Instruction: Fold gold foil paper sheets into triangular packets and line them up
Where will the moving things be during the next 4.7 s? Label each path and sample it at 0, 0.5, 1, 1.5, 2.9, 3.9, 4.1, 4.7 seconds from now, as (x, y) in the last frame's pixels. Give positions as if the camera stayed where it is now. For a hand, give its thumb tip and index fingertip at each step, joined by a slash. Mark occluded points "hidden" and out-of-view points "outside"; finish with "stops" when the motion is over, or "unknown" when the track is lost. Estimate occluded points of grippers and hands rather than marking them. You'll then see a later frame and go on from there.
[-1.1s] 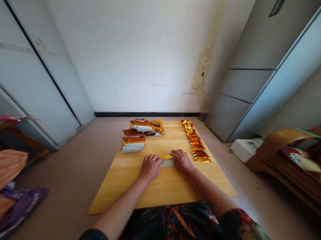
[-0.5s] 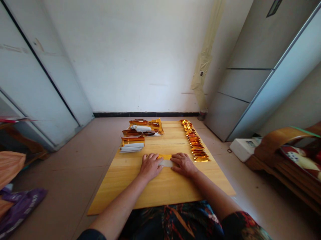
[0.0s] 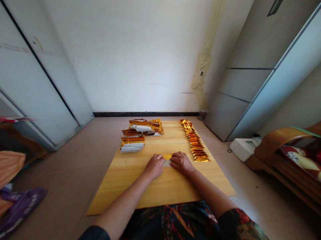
left hand: (161, 164)/(166, 163) (168, 169)/(168, 164) (166, 165)/(168, 163) stops

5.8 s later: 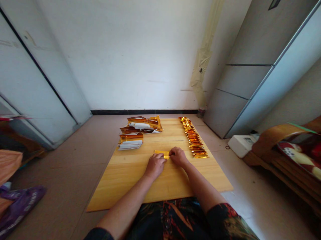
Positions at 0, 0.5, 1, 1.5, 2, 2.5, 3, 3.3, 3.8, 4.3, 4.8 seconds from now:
left hand: (163, 161)/(167, 161) (162, 162)/(168, 161) (161, 162)/(168, 161) (159, 164)/(165, 164) (160, 164)/(164, 165) (161, 164)/(165, 165) (161, 160)/(165, 161) (158, 158)/(163, 158) stops
right hand: (172, 155)/(169, 156) (170, 156)/(169, 156) (170, 155)/(169, 155) (169, 157)/(169, 155) (166, 159)/(169, 155) (164, 158)/(169, 154) (169, 154)/(168, 154) (168, 157)/(166, 159) (167, 160)/(165, 160) (166, 163)/(164, 160) (163, 164)/(162, 163)

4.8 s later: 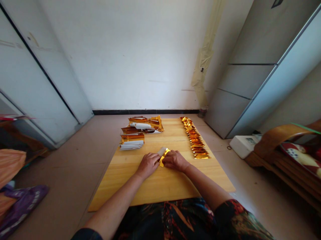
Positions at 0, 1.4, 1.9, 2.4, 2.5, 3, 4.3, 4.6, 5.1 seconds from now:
left hand: (159, 162)/(162, 159) (155, 163)/(161, 162) (154, 164)/(162, 161) (151, 165)/(159, 164) (151, 164)/(158, 165) (154, 166)/(161, 165) (156, 164)/(158, 166) stops
right hand: (165, 164)/(164, 164) (165, 164)/(163, 163) (163, 157)/(164, 157) (163, 158)/(164, 157) (163, 158)/(163, 156) (163, 159)/(163, 157) (162, 162)/(162, 163) (162, 163)/(160, 162) (162, 161)/(162, 162)

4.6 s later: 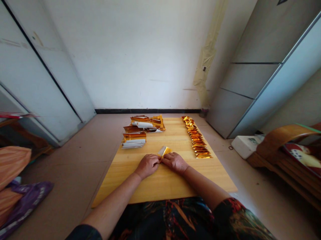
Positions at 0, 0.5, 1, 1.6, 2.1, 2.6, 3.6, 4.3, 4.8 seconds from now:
right hand: (163, 162)/(162, 161) (164, 160)/(164, 161) (165, 156)/(165, 159) (163, 157)/(166, 158) (165, 156)/(165, 158) (164, 156)/(165, 157) (167, 157)/(166, 158) (170, 159)/(166, 158) (171, 157)/(167, 158)

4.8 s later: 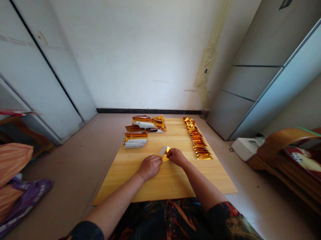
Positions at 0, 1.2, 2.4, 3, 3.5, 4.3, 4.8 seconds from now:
right hand: (172, 158)/(167, 158) (165, 157)/(167, 156) (167, 154)/(168, 155) (168, 163)/(168, 163) (167, 162)/(168, 164) (170, 159)/(169, 160) (169, 158)/(169, 159)

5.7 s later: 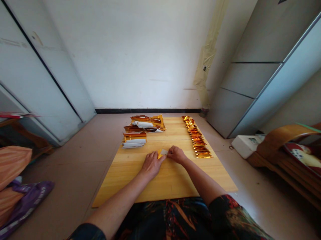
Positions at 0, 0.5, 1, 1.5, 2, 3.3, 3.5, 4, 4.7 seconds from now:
right hand: (166, 155)/(168, 155) (168, 155)/(168, 156) (169, 155)/(169, 155) (169, 156)/(169, 155) (172, 155)/(169, 155) (166, 158)/(165, 156) (166, 159)/(165, 156) (169, 157)/(167, 154) (168, 161)/(165, 162)

